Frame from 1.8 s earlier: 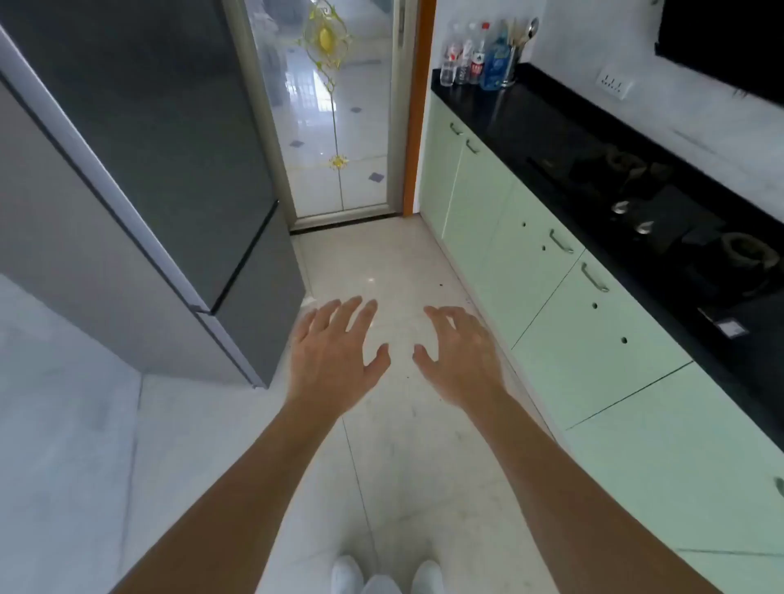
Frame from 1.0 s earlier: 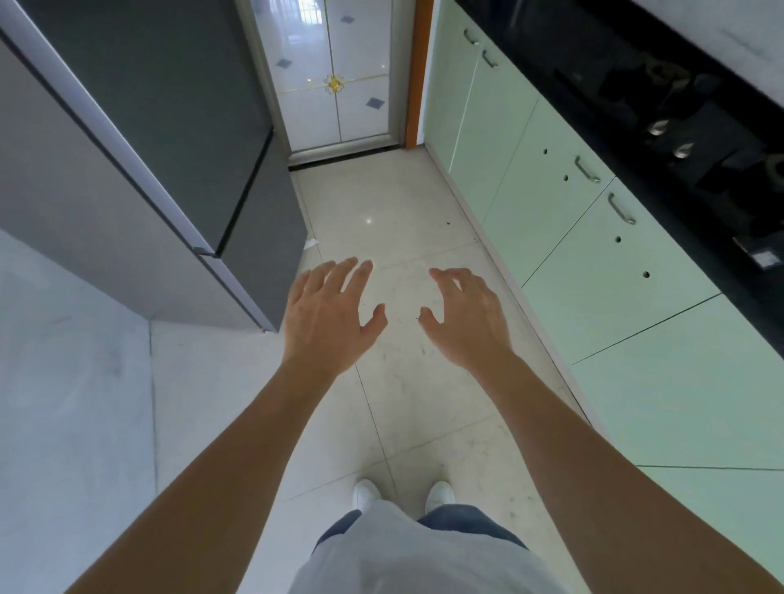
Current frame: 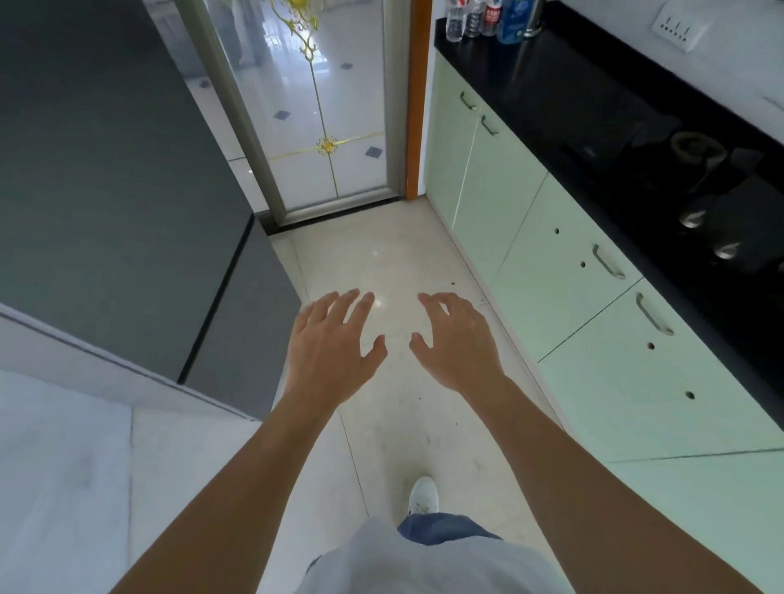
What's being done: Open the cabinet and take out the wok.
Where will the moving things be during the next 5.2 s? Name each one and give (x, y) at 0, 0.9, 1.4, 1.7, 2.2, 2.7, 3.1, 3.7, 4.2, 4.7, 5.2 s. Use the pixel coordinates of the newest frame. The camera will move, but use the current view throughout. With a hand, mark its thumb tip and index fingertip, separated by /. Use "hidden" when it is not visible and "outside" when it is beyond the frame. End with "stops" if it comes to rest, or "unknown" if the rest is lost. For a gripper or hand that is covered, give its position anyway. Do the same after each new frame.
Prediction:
pale green cabinet door: (450, 145) (450, 145) (450, 145) (450, 145) (450, 145) (450, 145) (450, 145) (450, 145) (452, 141) (441, 145) (424, 136)
pale green cabinet door: (495, 196) (495, 196) (495, 196) (495, 196) (495, 196) (495, 196) (495, 196) (495, 196) (507, 198) (498, 208) (490, 230)
left hand: (380, 336)/(364, 300) (346, 168)/(334, 153) (337, 111)/(329, 96) (347, 88)/(341, 75) (371, 45)/(367, 39) (407, 32)/(411, 29) (433, 47)/(443, 54) (453, 110)/(467, 104) (451, 113)/(462, 110) (422, 121)/(432, 114) (380, 113)/(394, 104)
right hand: (417, 335)/(426, 300) (371, 179)/(381, 159) (357, 119)/(369, 104) (360, 95)/(370, 82) (389, 57)/(398, 50) (426, 53)/(441, 50) (444, 79)/(461, 79) (465, 126)/(483, 121) (463, 132)/(480, 130) (440, 138)/(453, 141) (417, 162)/(434, 162)

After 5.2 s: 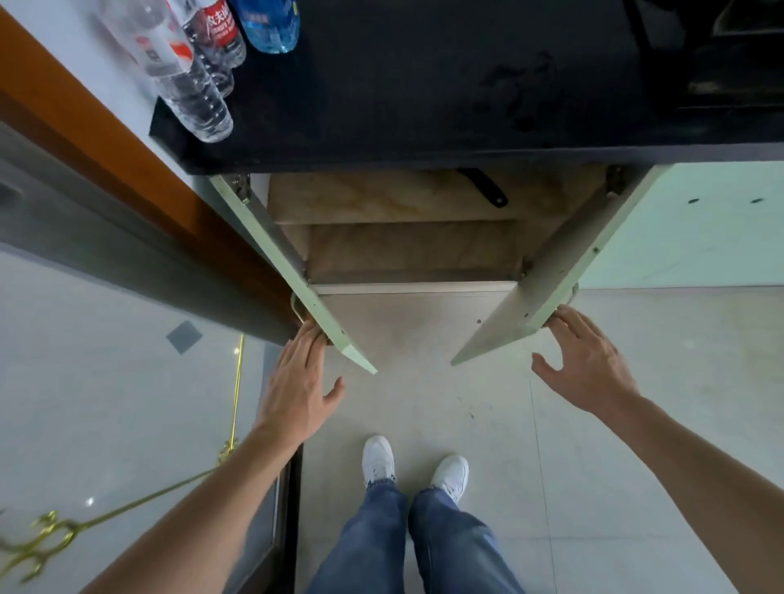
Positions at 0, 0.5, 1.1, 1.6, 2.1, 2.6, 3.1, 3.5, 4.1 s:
pale green cabinet door: (288, 272) (289, 289) (280, 280) (257, 290) (258, 303) stops
pale green cabinet door: (557, 269) (568, 284) (565, 278) (606, 290) (627, 307) stops
black wok with long handle: (472, 176) (472, 176) (472, 176) (472, 176) (472, 176) (472, 176) (472, 176) (477, 176) (449, 177)
left hand: (342, 382)/(325, 337) (315, 371)/(281, 350) (326, 355)/(345, 307) (298, 386)/(288, 335) (390, 332)/(370, 284) (472, 243)/(457, 212) (475, 224)/(462, 201) (465, 224)/(450, 204) (477, 218)/(467, 216)
right hand: (535, 360)/(545, 327) (560, 378)/(590, 352) (514, 356)/(528, 312) (571, 375)/(599, 329) (524, 328)/(548, 280) (515, 246)/(532, 212) (493, 202)/(509, 189) (483, 200)/(490, 201) (475, 241)/(484, 233)

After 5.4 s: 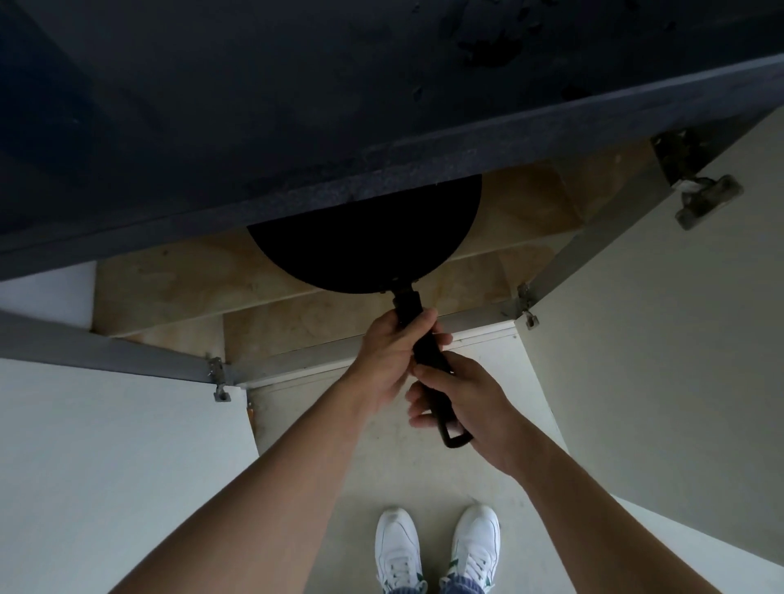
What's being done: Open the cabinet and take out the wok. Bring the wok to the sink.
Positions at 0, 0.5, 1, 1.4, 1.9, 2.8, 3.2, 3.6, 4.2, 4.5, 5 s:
black wok with long handle: (368, 227) (370, 229) (412, 249) (511, 290) hidden hidden hidden hidden hidden hidden hidden
left hand: (435, 313)/(439, 323) (434, 303)/(436, 309) (474, 371)/(467, 380) (579, 550)/(574, 574) outside unknown
right hand: (415, 371)/(406, 372) (419, 359)/(422, 382) (455, 425)/(447, 468) outside unknown

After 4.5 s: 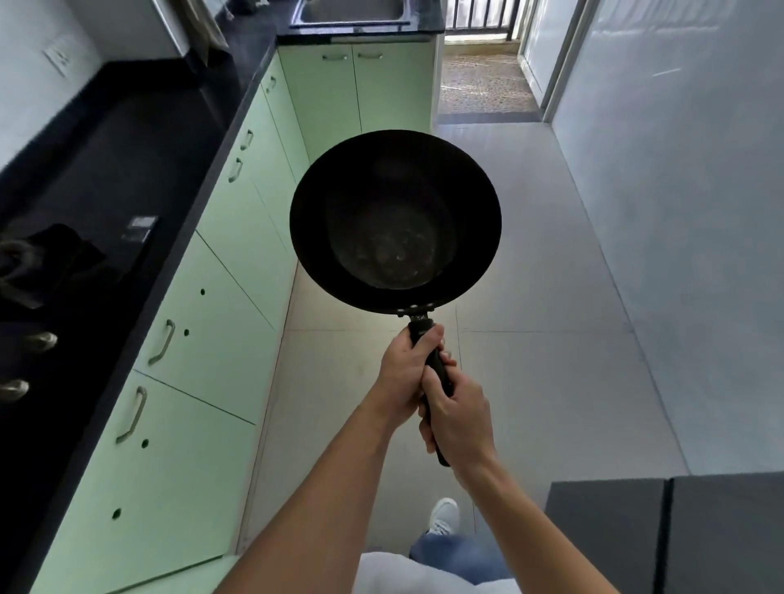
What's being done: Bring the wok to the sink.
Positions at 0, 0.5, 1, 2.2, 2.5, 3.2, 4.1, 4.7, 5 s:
black wok with long handle: (396, 222) (397, 153) (363, 79) outside outside outside outside outside outside
left hand: (442, 330)/(439, 340) (441, 239)/(439, 249) (396, 146)/(394, 154) (392, 40)/(389, 43) (381, 32)/(379, 33) (359, 0)/(356, 2) (372, 6)/(371, 9) stops
right hand: (428, 371)/(421, 395) (430, 266)/(425, 285) (386, 160)/(383, 176) (388, 43)/(387, 51) (377, 33)/(378, 44) (353, 2)/(352, 10) (365, 4)/(363, 9) (362, 12)/(358, 17) (361, 12)/(357, 16)

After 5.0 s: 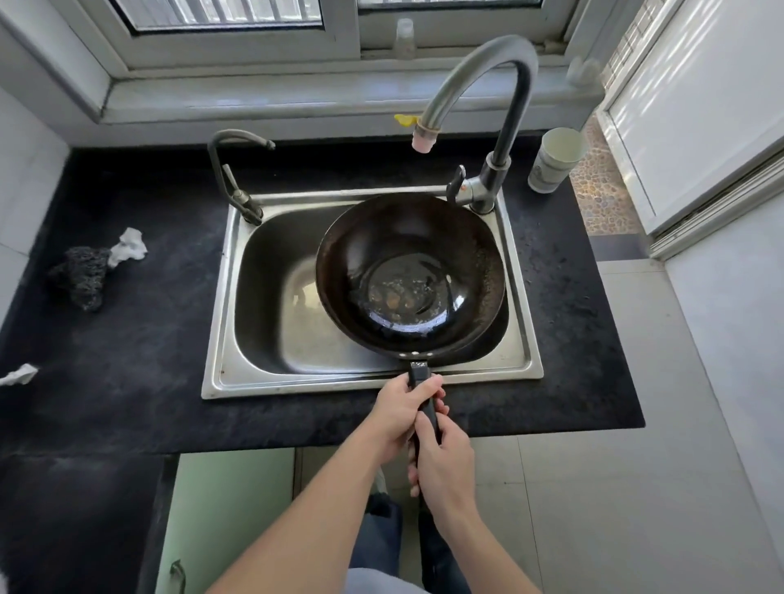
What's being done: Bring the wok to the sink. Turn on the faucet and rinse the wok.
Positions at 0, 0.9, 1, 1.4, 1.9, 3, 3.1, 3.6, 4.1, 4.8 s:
black wok with long handle: (410, 277) (390, 276) (389, 276) (388, 276) (393, 276) (385, 275) (385, 274) (384, 274) (384, 276) (374, 284)
left hand: (440, 381)/(440, 392) (423, 395)/(433, 407) (424, 396)/(434, 406) (427, 396)/(430, 406) (424, 393)/(429, 408) (421, 390)/(425, 408) (421, 389)/(425, 409) (421, 390)/(423, 408) (414, 384)/(422, 410) (418, 391)/(429, 399)
right hand: (420, 415)/(408, 437) (407, 426)/(397, 428) (406, 425)/(399, 429) (454, 396)/(464, 430) (461, 337)/(461, 313) (446, 215)/(450, 164) (446, 216)/(448, 165) (447, 217)/(451, 166) (467, 265)/(472, 215) (408, 464)/(415, 451)

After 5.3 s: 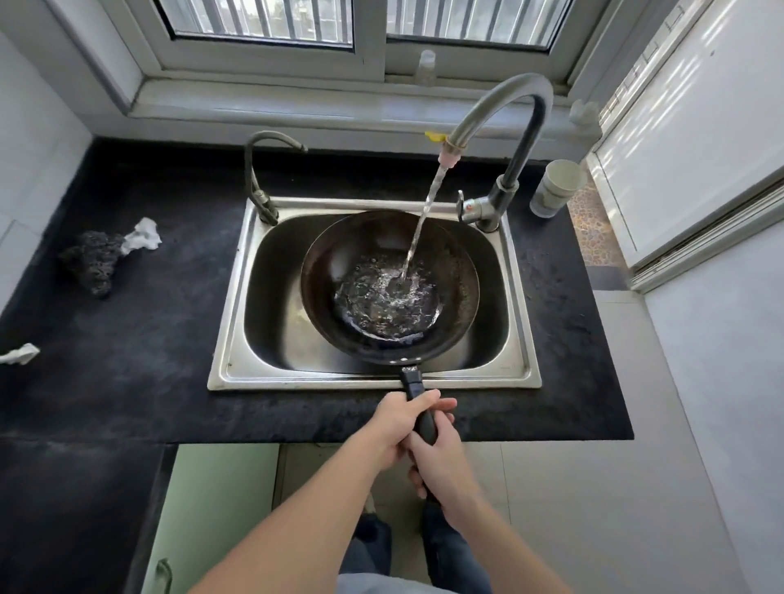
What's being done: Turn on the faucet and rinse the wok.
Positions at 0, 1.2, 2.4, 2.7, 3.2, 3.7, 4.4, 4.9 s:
black wok with long handle: (390, 288) (391, 272) (380, 280) (380, 299) (400, 284) (378, 298) (391, 273) (389, 286)
left hand: (437, 394)/(453, 410) (433, 379)/(439, 391) (433, 382)/(434, 397) (432, 404)/(433, 417) (446, 381)/(448, 397) (426, 398)/(428, 415) (435, 377)/(434, 388) (435, 390)/(438, 403)
right hand: (408, 434)/(409, 415) (411, 422)/(410, 435) (414, 421)/(416, 435) (414, 443)/(416, 455) (432, 417)/(434, 432) (407, 433)/(409, 452) (418, 416)/(410, 418) (416, 432)/(418, 446)

